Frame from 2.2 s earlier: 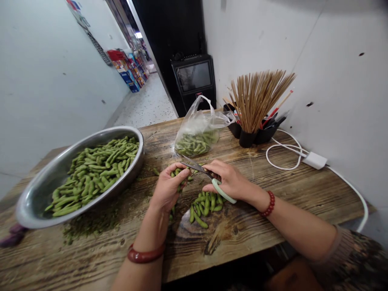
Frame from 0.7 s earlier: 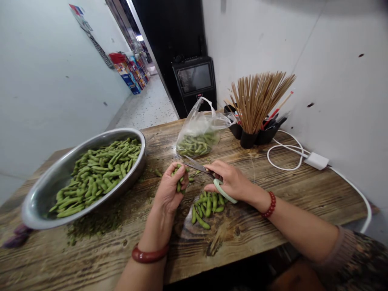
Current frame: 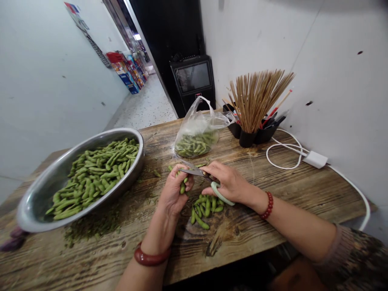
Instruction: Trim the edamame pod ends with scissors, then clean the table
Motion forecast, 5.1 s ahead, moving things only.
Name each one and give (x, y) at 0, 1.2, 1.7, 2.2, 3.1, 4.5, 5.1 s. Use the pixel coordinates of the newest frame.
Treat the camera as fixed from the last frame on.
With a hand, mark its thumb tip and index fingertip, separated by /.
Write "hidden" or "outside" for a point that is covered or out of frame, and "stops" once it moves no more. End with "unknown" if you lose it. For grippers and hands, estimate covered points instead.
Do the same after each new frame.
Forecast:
scissors with pale green handles: (206, 177) (213, 163) (214, 161) (214, 163) (216, 162) (217, 163) (212, 173)
handful of green edamame pods: hidden hidden hidden hidden hidden (195, 165) (189, 171)
right hand: (204, 194)/(199, 171) (208, 173)/(208, 159) (208, 173)/(209, 158) (208, 173)/(208, 159) (209, 170)/(209, 157) (210, 177)/(208, 159) (207, 190)/(203, 169)

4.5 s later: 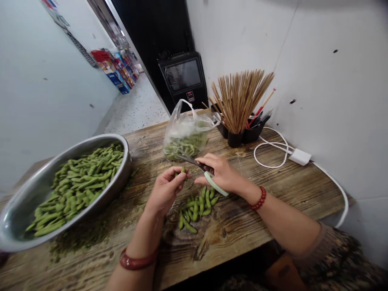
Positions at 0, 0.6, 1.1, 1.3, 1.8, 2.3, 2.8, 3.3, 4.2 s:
scissors with pale green handles: (203, 168) (198, 179) (201, 171) (201, 170) (200, 170) (199, 173) (194, 179) (202, 168) (199, 175)
handful of green edamame pods: (181, 172) (175, 179) (177, 176) (175, 175) (180, 176) (181, 181) (186, 178) (190, 175) (174, 178)
left hand: (188, 173)/(188, 172) (186, 178)/(187, 177) (186, 178)/(182, 176) (183, 178)/(182, 165) (189, 178)/(186, 164) (192, 181)/(192, 177) (192, 177)/(197, 174) (190, 175)/(192, 177) (183, 176)/(183, 173)
right hand: (196, 183)/(194, 165) (193, 197)/(189, 175) (195, 185)/(195, 171) (196, 183)/(195, 170) (195, 183)/(194, 170) (193, 186)/(191, 174) (198, 185)/(187, 175) (194, 178)/(194, 167) (194, 195)/(191, 172)

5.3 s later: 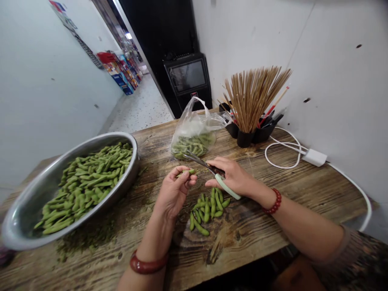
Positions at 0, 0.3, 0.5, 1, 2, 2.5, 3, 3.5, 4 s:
handful of green edamame pods: (186, 174) (184, 173) (184, 174) (185, 174) (187, 169) (187, 172) (188, 177) (189, 175) (193, 179)
left hand: (192, 172)/(187, 170) (191, 174)/(187, 170) (192, 174)/(189, 170) (191, 174)/(188, 171) (192, 174)/(192, 163) (187, 170)/(193, 167) (189, 170)/(190, 171) (195, 173)/(197, 172) (198, 174)/(200, 176)
right hand: (206, 186)/(205, 168) (205, 197)/(201, 173) (205, 198)/(201, 173) (205, 195)/(201, 174) (207, 179)/(205, 164) (206, 181)/(204, 166) (205, 191)/(199, 170) (205, 191)/(200, 169) (204, 197)/(199, 170)

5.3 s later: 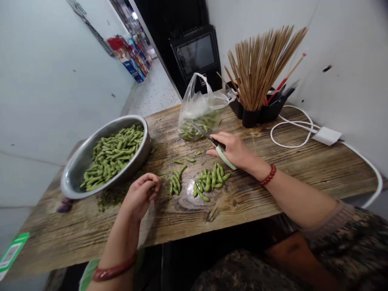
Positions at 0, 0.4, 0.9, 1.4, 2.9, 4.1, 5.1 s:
scissors with pale green handles: (214, 143) (214, 144) (212, 144) (213, 142) (204, 159) stops
small pile of green edamame pods: (176, 181) (191, 173) (190, 180) stops
left hand: (159, 183)/(158, 183) (195, 178)/(196, 170) (174, 164)/(173, 163) (183, 156)/(180, 161) (193, 157)/(192, 158) (187, 155)/(187, 154) (187, 155)/(186, 155)
right hand: (207, 153)/(208, 141) (207, 155)/(207, 143) (207, 155)/(207, 142) (207, 153)/(208, 141) (203, 177)/(198, 155) stops

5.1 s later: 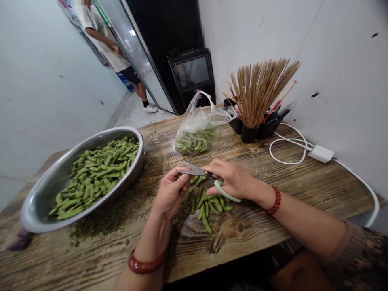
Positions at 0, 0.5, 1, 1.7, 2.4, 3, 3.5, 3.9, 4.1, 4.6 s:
scissors with pale green handles: (209, 175) (209, 176) (211, 175) (213, 168) (212, 169) (211, 170) (210, 171) (209, 174) stops
left hand: (191, 174)/(189, 173) (191, 175)/(188, 173) (188, 173)/(186, 172) (189, 174)/(190, 172) (189, 173)/(186, 171) (188, 173)/(187, 170) (185, 172)/(183, 167) (186, 173)/(185, 168) (184, 169)/(183, 174) (190, 173)/(191, 176)
right hand: (207, 196)/(201, 171) (208, 196)/(201, 173) (208, 189)/(203, 172) (209, 182)/(206, 165) (209, 182)/(206, 166) (209, 184)/(205, 167) (209, 186)/(203, 169) (209, 188)/(202, 171) (209, 187)/(201, 171) (208, 191)/(202, 171)

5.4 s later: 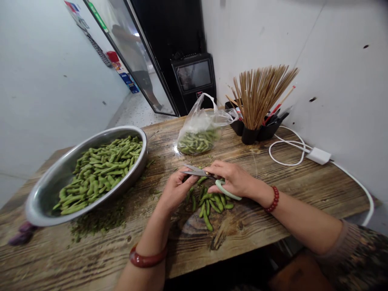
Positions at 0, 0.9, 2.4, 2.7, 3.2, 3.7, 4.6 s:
scissors with pale green handles: (210, 175) (210, 172) (213, 167) (212, 167) (212, 168) (211, 172) (211, 175)
few green edamame pods: (185, 177) (180, 173) hidden hidden (181, 169) (179, 174) (183, 176)
left hand: (199, 175)/(203, 175) (190, 170)/(187, 170) (197, 178)/(198, 177) (199, 182)/(200, 181) (192, 171)/(190, 167) (192, 171)/(187, 171) (199, 175)/(195, 175)
right hand: (209, 193)/(203, 173) (209, 191)/(203, 168) (210, 181)/(206, 165) (210, 181)/(207, 165) (210, 183)/(206, 167) (210, 188)/(204, 169) (210, 189)/(204, 174)

